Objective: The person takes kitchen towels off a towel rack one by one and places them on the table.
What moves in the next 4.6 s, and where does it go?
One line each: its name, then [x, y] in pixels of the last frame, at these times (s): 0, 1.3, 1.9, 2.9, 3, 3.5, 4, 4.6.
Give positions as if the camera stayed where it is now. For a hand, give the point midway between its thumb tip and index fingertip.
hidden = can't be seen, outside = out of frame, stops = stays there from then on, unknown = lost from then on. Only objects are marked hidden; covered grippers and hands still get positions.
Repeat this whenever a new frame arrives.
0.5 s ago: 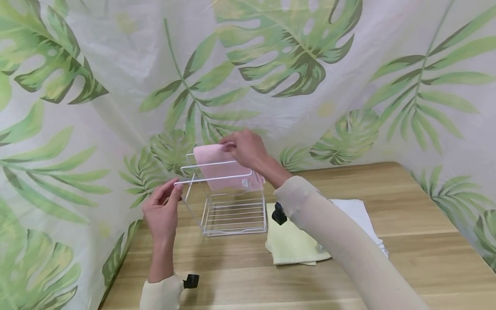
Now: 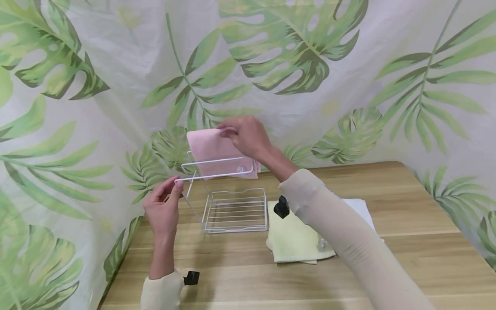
pink towel: [222, 154] [238, 129] [270, 127] [332, 143] [338, 147] [368, 164] [398, 182] [418, 205]
right hand: [209, 132] [232, 100] [266, 96] [326, 114] [332, 118] [361, 136] [390, 154] [409, 176]

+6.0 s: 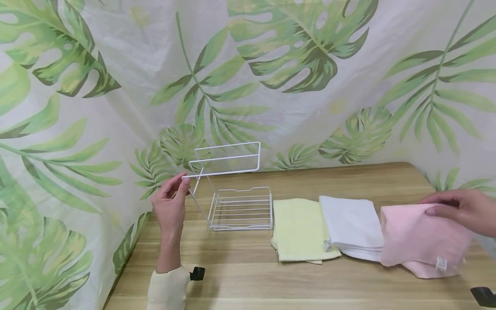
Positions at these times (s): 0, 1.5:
pink towel: [424, 238] [404, 230]
right hand: [411, 206] [382, 199]

